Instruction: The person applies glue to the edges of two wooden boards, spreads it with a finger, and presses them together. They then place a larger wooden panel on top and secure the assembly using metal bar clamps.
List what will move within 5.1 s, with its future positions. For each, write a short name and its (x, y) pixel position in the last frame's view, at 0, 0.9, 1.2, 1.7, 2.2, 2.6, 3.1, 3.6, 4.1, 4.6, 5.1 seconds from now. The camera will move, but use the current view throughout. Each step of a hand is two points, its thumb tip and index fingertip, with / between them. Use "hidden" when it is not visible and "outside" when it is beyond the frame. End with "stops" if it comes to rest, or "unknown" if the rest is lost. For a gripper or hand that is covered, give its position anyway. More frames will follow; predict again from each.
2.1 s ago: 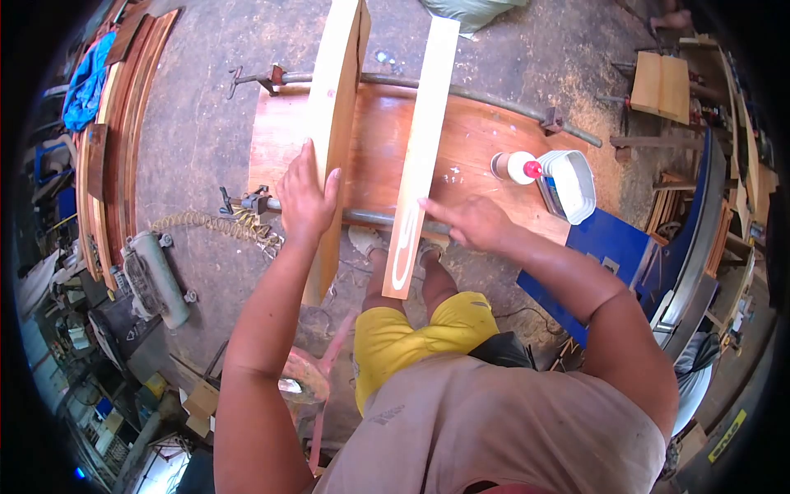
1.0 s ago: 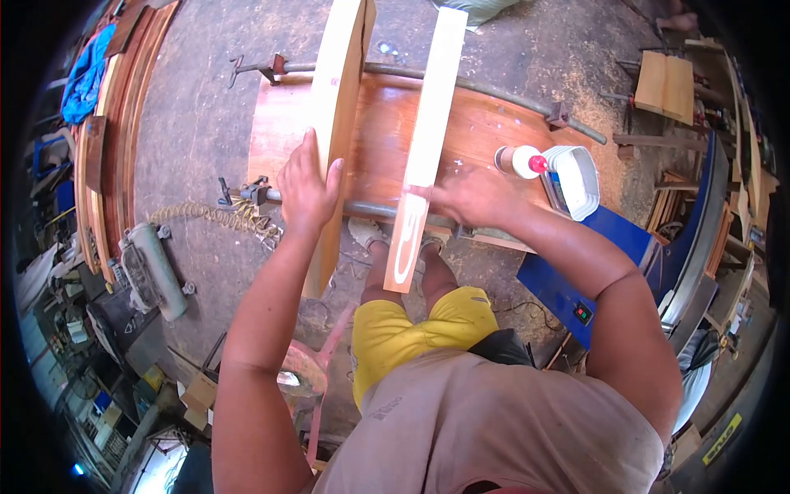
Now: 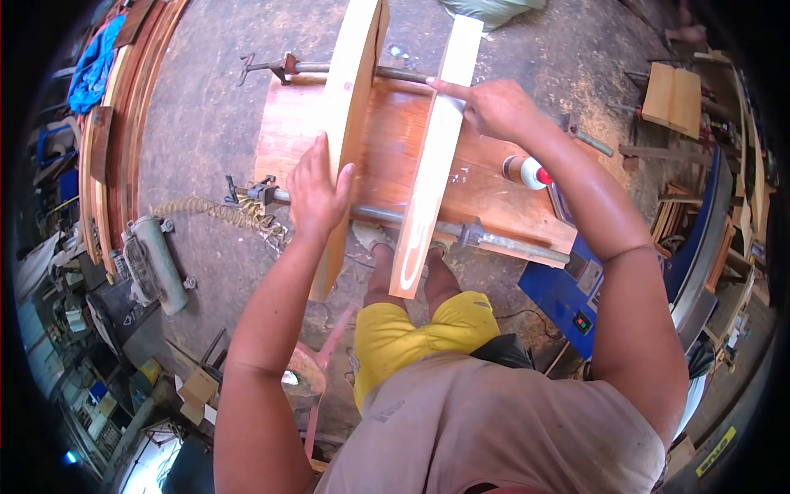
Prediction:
right hand: (468, 108)/(433, 88) (476, 97)/(440, 82) (469, 160)/(421, 145) (459, 201)/(418, 177) (451, 211)/(409, 187) (456, 210)/(414, 185) (459, 199)/(417, 171) (472, 139)/(433, 114) (489, 135)/(458, 101) (469, 230)/(438, 201) (457, 259)/(425, 241)

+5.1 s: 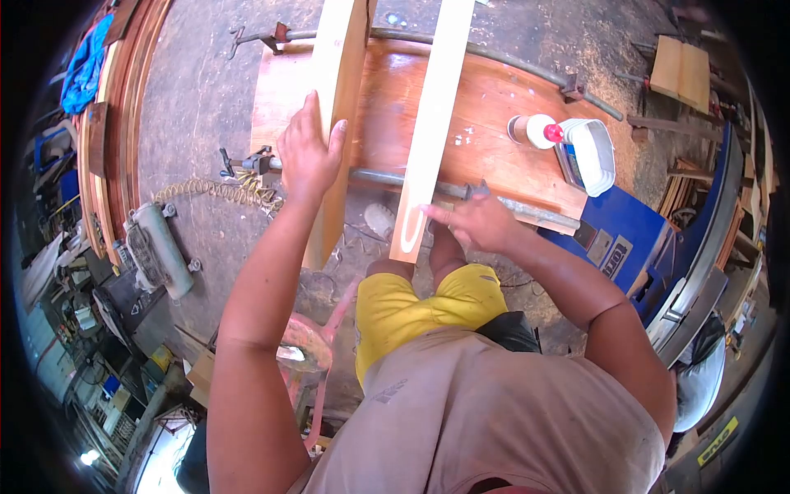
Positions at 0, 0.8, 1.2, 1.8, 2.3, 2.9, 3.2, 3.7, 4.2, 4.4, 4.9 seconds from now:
long pale wooden board: (332, 91) (337, 112) (335, 115) stops
right hand: (462, 219)/(426, 200) (456, 224)/(419, 202) (455, 208)/(426, 185) (439, 263)/(408, 241) (452, 213)/(413, 196) (442, 227)/(402, 212) (440, 196)/(406, 175) (436, 221)/(399, 200) (426, 272)/(383, 251) (427, 270)/(394, 241) (419, 290)/(396, 256)

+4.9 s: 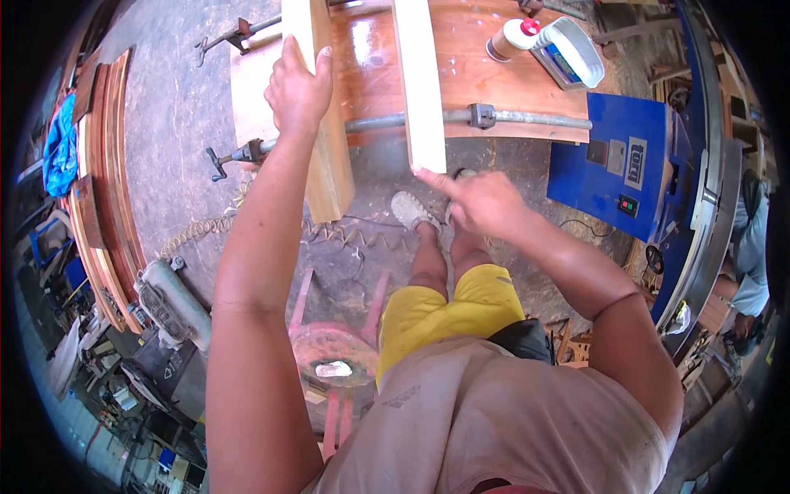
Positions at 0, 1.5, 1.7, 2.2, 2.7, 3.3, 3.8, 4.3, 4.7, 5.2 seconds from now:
long pale wooden board: (315, 52) (314, 58) (309, 57) (312, 47) (312, 29) (317, 40) (307, 42) (305, 56) (305, 60) (308, 52)
left hand: (328, 53)/(288, 41) (325, 53)/(286, 39) (325, 52)/(286, 38) (314, 52)/(273, 38) (287, 54)/(249, 49) (314, 142)/(278, 125) (325, 137)/(284, 122) (329, 134)/(283, 123) (328, 136)/(281, 125) (304, 143)/(269, 136)
right hand: (459, 206)/(420, 168) (466, 114)/(419, 103) (461, 41)/(410, 36) outside outside (409, 0)/outside outside (467, 77)/(404, 62) (478, 172)/(421, 165) (319, 23)/outside

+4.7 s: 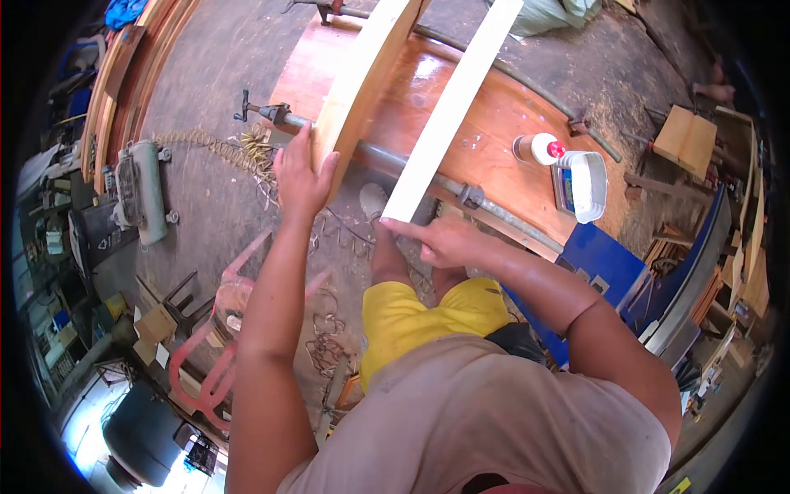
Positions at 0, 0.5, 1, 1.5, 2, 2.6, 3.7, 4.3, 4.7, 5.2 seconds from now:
long pale wooden board: (362, 72) (361, 65) (343, 67) (360, 74) (361, 75) (363, 73) (361, 81) stops
left hand: (335, 154)/(306, 124) (314, 153)/(293, 128) (278, 167)/(274, 133) (318, 206)/(289, 159) (320, 205)/(289, 159) (319, 218)/(292, 163) (325, 172)/(278, 143) (242, 220)/(261, 192) (323, 243)/(301, 225) (389, 270)/(348, 243)
right hand: (430, 246)/(389, 218) (384, 59)/(382, 12) (346, 149)/(334, 98) (399, 36)/(367, 3) (375, 133)/(327, 106) (358, 170)/(317, 143) (376, 137)/(325, 114) (334, 242)/(286, 223) (520, 71)/(502, 26) (520, 41)/(487, 4)

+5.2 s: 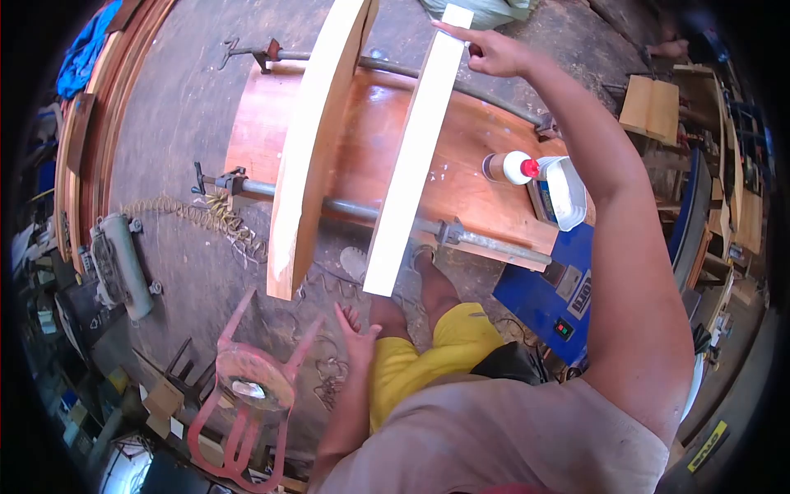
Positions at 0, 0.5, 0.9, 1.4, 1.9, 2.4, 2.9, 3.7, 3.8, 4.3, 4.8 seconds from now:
long pale wooden board: (315, 126) (315, 126) (315, 126) (315, 126) (320, 113) (324, 111) (324, 117) (324, 111) (324, 110) (322, 120) (326, 136)
left hand: (382, 326)/(335, 304) (368, 329)/(324, 305) (350, 341)/(311, 314) (321, 329)/(269, 296) (312, 270)/(268, 256) stops
right hand: (476, 59)/(434, 24) (447, 198)/(397, 170) (415, 303)/(366, 285) (365, 205)/(335, 140) (372, 8)/outside outside (379, 30)/(327, 9) (389, 29)/(333, 12) (397, 3)/outside (373, 52)/(314, 33) (320, 250)/(265, 227)

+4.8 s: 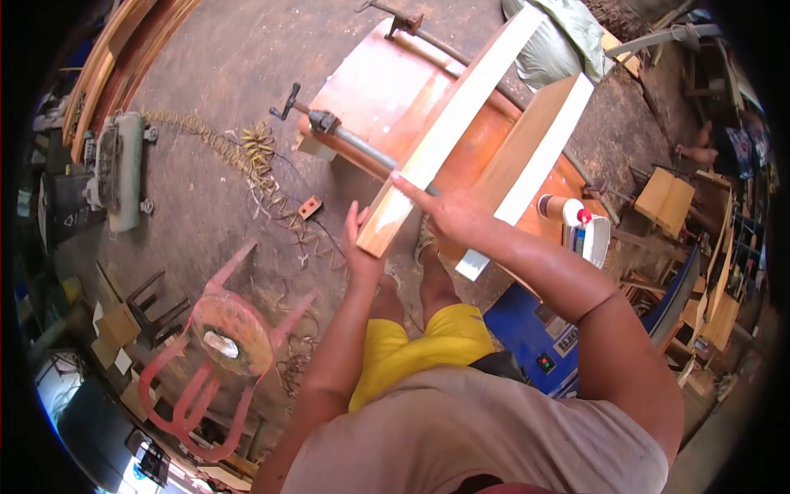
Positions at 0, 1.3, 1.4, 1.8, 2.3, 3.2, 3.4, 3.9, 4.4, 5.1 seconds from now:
long pale wooden board: (452, 123) (443, 118) (443, 118) (443, 118) (443, 118) (443, 118) (443, 118) (443, 118) (443, 118) (440, 101)
left hand: (392, 233)/(352, 206) (353, 329)/(342, 316) (357, 332)/(347, 319) (365, 326)/(357, 314) (348, 317)/(342, 303) (353, 327)/(346, 314) (351, 331)/(344, 319) (342, 313)/(338, 299) (344, 163)/(343, 153) (437, 117)/(442, 135)
right hand: (434, 219)/(397, 176) (593, 119)/(591, 82) (595, 112)/(590, 75) (582, 131)/(570, 94) (506, 268)/(491, 234) (391, 272)/(383, 220) (382, 302)/(360, 254) (396, 331)/(366, 294) (546, 200)/(545, 193) (513, 154)/(490, 149)

